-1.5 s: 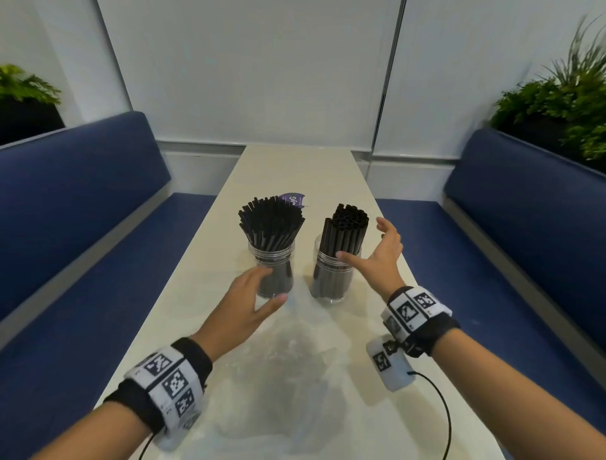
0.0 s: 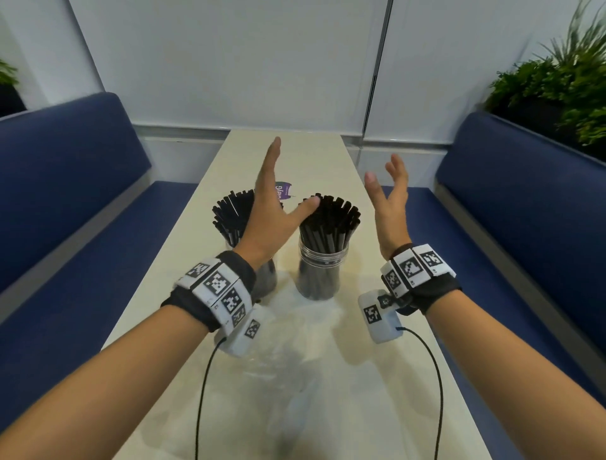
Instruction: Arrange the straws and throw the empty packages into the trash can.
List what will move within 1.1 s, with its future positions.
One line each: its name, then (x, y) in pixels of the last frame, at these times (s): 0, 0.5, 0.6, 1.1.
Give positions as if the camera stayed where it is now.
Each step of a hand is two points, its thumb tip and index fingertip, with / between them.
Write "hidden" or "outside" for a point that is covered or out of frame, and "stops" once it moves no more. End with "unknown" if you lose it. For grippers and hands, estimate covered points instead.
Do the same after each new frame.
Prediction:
clear empty plastic package: (270, 384) (270, 384) (270, 384) (224, 274)
left hand: (319, 197)/(279, 142) (208, 342)/(211, 313) (201, 390)/(216, 320) (187, 266)/(216, 278)
right hand: (367, 174)/(391, 156) (242, 406)/(219, 319) (246, 407)/(215, 331) (232, 256)/(222, 244)

